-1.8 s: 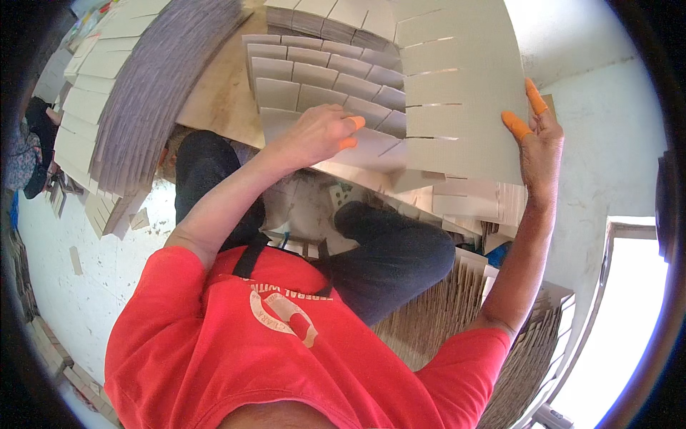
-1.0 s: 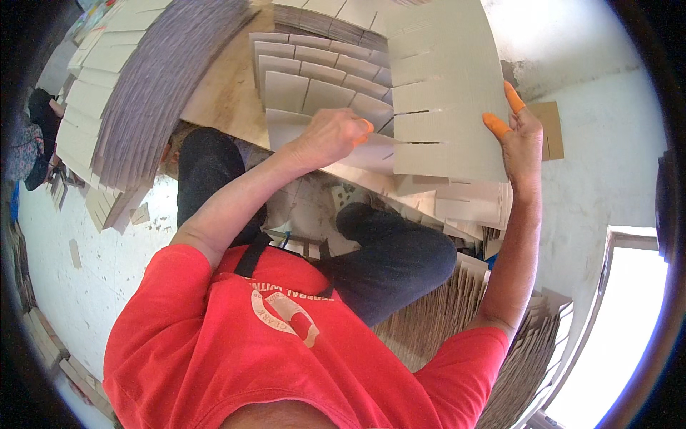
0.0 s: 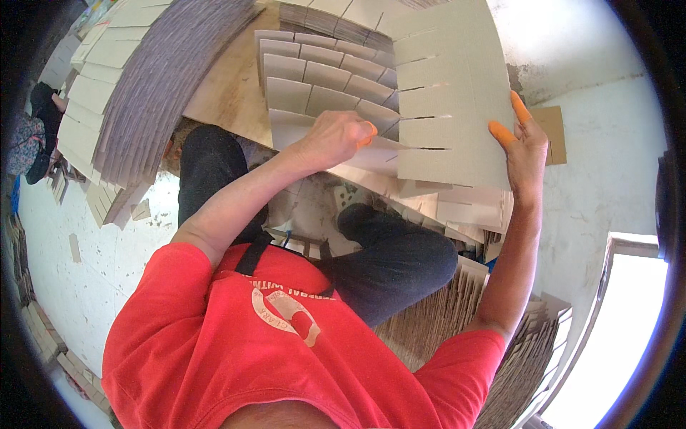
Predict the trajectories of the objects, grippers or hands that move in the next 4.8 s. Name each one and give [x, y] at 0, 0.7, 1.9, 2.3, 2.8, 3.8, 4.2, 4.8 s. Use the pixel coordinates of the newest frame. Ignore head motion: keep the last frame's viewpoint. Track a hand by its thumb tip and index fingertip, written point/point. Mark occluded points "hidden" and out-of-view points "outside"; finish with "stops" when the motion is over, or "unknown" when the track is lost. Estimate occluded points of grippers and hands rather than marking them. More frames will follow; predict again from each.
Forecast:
cardboard partition grid: [339, 92] [336, 91] [346, 93] [349, 95] [355, 104] [355, 104] [335, 87] [329, 84]
short slotted cardboard sheet: [452, 93] [446, 96] [395, 94] [394, 99] [403, 109] stops
short slotted cardboard sheet: hidden hidden hidden hidden [472, 174] [547, 136] [437, 80] [411, 72]
left hand: [367, 139]/[369, 134] [354, 109]/[354, 107] [353, 46]/[349, 39] [368, 52]/[375, 37] [291, 96]/[299, 67] [288, 113]/[293, 88] [321, 139]/[329, 113] [330, 131]/[336, 122]
right hand: [493, 125]/[510, 94] [488, 130]/[505, 97] [416, 146]/[416, 95] [405, 150]/[403, 117] [482, 199]/[506, 192] [557, 175]/[570, 174] [497, 110]/[514, 78] [462, 95]/[474, 63]

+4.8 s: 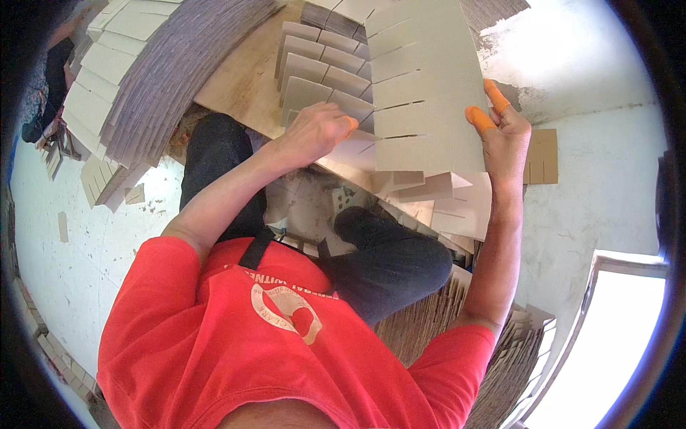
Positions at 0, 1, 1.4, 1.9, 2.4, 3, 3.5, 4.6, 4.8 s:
cardboard partition grid: [343, 88] [357, 93] [366, 91] [375, 108] [375, 108] [375, 108] [321, 78] [315, 77] [312, 76]
short slotted cardboard sheet: [427, 86] [373, 92] [372, 101] [375, 112] [375, 112] [375, 112] hidden hidden hidden
short slotted cardboard sheet: hidden hidden hidden [466, 189] [467, 189] [559, 148] [394, 57] [369, 66] [357, 67]
left hand: [344, 133]/[351, 125] [349, 128]/[356, 125] [349, 129]/[358, 123] [334, 128]/[347, 101] [325, 122]/[336, 99] [306, 114]/[308, 90] [306, 116]/[311, 109] [312, 110]/[316, 103] [312, 110]/[316, 102]
right hand: [471, 112]/[485, 84] [393, 142]/[394, 94] [381, 154]/[383, 107] [487, 196]/[506, 192] [483, 219]/[497, 222] [547, 197]/[563, 196] [452, 95]/[475, 59] [405, 82]/[417, 47] [389, 80]/[396, 45]

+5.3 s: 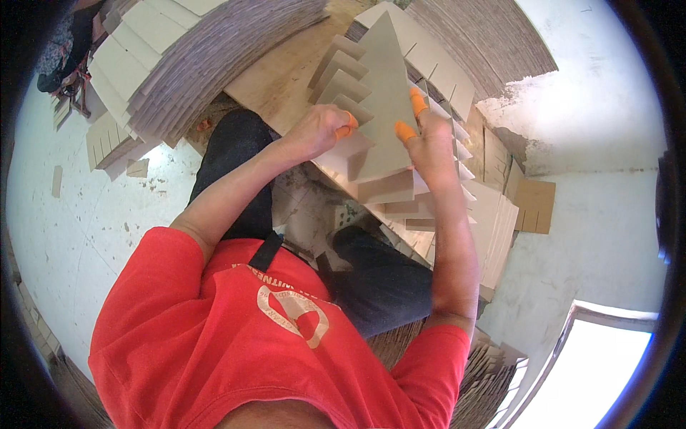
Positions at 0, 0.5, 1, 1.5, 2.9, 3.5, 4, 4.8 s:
cardboard partition grid: [348, 94] [412, 123] [415, 131] [403, 131] [390, 124] [378, 141] [373, 141] outside
short slotted cardboard sheet: [384, 102] [381, 100] [380, 102] [372, 106] [368, 114] hidden hidden hidden
left hand: [348, 131]/[352, 125] [347, 132]/[352, 126] [348, 134]/[351, 128] [350, 141]/[355, 132] [344, 55]/[356, 35] [360, 119]/[397, 86] [359, 116]/[364, 109] outside
right hand: [401, 127]/[413, 93] [395, 139]/[408, 105] [386, 154]/[401, 125] [375, 162]/[389, 139] [413, 134]/[423, 122] [417, 160]/[429, 152] [411, 169]/[424, 168] [455, 215]/[467, 209]

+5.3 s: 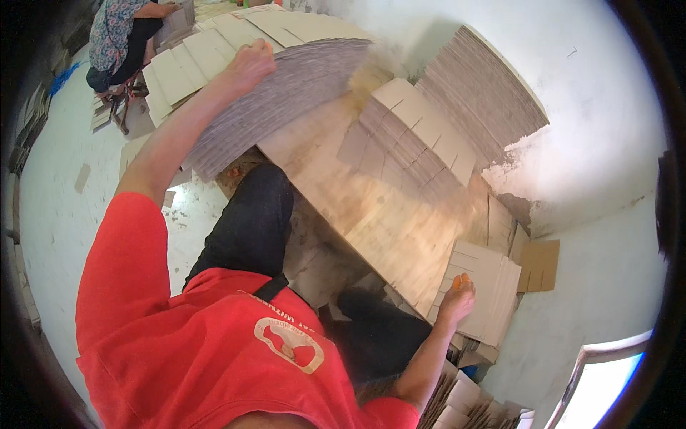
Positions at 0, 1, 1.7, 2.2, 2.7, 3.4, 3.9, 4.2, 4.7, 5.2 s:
short slotted cardboard sheet: [477, 290] [477, 290] [474, 285] [532, 258] [515, 194] [494, 184] [500, 184] [502, 184] [497, 188] [491, 191]
long slotted cardboard strip: hidden [419, 123] [419, 123] [419, 123] [420, 122] [415, 125] [402, 128] [396, 138] [384, 158] [368, 208]
left hand: [257, 66]/[260, 60] [316, 132]/[316, 119] [313, 202]/[316, 193] [350, 195]/[358, 184] [433, 160]/[439, 140] [439, 154]/[440, 149] [431, 168]/[442, 164] [421, 182]/[427, 177] [414, 208]/[420, 202] [436, 210]/[445, 185]
right hand: [460, 278]/[462, 280] [472, 307]/[491, 307] [474, 306]/[492, 307] [522, 293]/[521, 300] [504, 250]/[511, 246] [473, 237]/[479, 235] [477, 236]/[480, 239] [476, 235]/[477, 247] [470, 237]/[475, 231] [457, 233]/[462, 225]

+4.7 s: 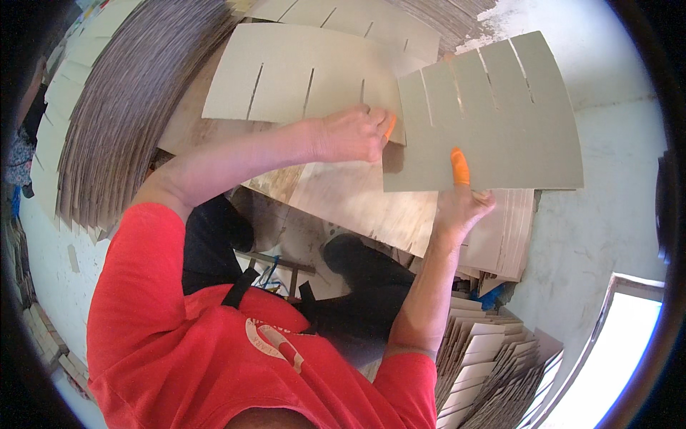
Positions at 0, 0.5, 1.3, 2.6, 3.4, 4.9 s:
short slotted cardboard sheet: [482, 120] [470, 118] [471, 116] [470, 111] [464, 111] [463, 117]
long slotted cardboard strip: [311, 77] [311, 149] [320, 148] [309, 196] hidden hidden
long slotted cardboard strip: [348, 19] [348, 19] [331, 27] [320, 130] [321, 151] hidden
long slotted cardboard strip: hidden hidden hidden [347, 23] [341, 25] [330, 130]
left hand: [361, 139]/[366, 127] [392, 137]/[395, 93] [366, 62]/[369, 56] [387, 179]/[388, 145] [366, 48]/[369, 42] [398, 193]/[406, 153]
right hand: [455, 165]/[461, 155] [435, 160]/[439, 146] [431, 163]/[435, 150] [427, 152]/[431, 151] [417, 154]/[424, 154] [443, 178]/[444, 162]

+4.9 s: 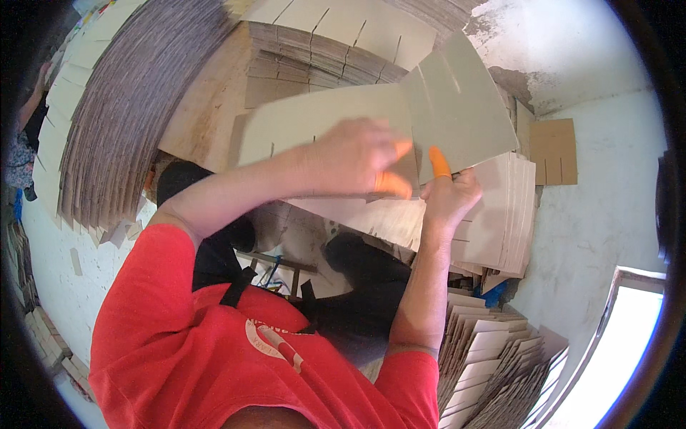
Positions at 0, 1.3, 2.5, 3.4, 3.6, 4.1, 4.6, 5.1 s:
short slotted cardboard sheet: [459, 109] [451, 109] [454, 114] [452, 112] [451, 112] [451, 108] [454, 106] [449, 96]
long slotted cardboard strip: [322, 123] [325, 154] [326, 198] hidden hidden hidden hidden hidden
long slotted cardboard strip: [341, 24] [330, 44] [333, 149] [336, 138] [333, 137] [331, 136] [331, 150] [308, 209]
long slotted cardboard strip: hidden hidden [351, 19] [330, 26] [328, 22] [327, 27] [330, 37] [291, 104]
left hand: [395, 187]/[402, 146] [375, 90]/[387, 75] [411, 122]/[405, 87] [358, 51]/[364, 46] [359, 45]/[367, 40] [372, 46]/[376, 41] [381, 65]/[388, 56] [395, 161]/[418, 137]
right hand: [441, 171]/[441, 155] [436, 170]/[431, 157] [445, 170]/[450, 155] [443, 168]/[448, 152] [444, 172]/[449, 152] [441, 168]/[448, 151] [437, 162]/[474, 142] [434, 169]/[490, 130]

